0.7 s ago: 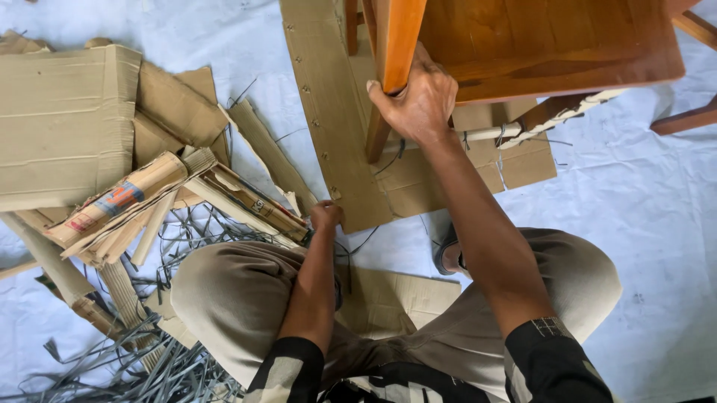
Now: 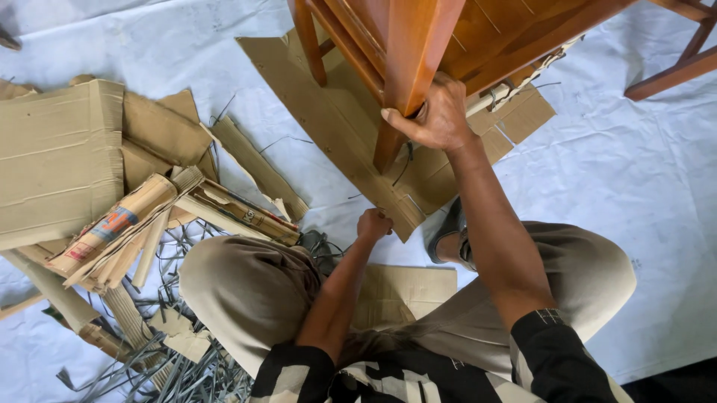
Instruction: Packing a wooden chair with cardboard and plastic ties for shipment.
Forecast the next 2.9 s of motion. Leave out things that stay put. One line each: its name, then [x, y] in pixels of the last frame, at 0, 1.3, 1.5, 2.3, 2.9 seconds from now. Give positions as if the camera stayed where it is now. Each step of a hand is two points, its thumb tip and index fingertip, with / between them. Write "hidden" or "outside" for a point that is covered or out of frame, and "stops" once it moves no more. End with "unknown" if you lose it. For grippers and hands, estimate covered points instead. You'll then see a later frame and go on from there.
varnished wooden chair: [454, 47] [463, 52] [451, 60] [388, 60] [364, 61]
large flat cardboard sheet with staple holes: [387, 129] [416, 145] stops
left hand: [387, 226]/[386, 227] [342, 17]/[366, 24] [346, 17]/[367, 29] [324, 67]/[336, 64] [358, 138]/[358, 133]
right hand: [391, 112]/[404, 102] [407, 102]/[435, 118] [409, 100]/[438, 114] [432, 107]/[450, 108] [421, 126]/[431, 120]

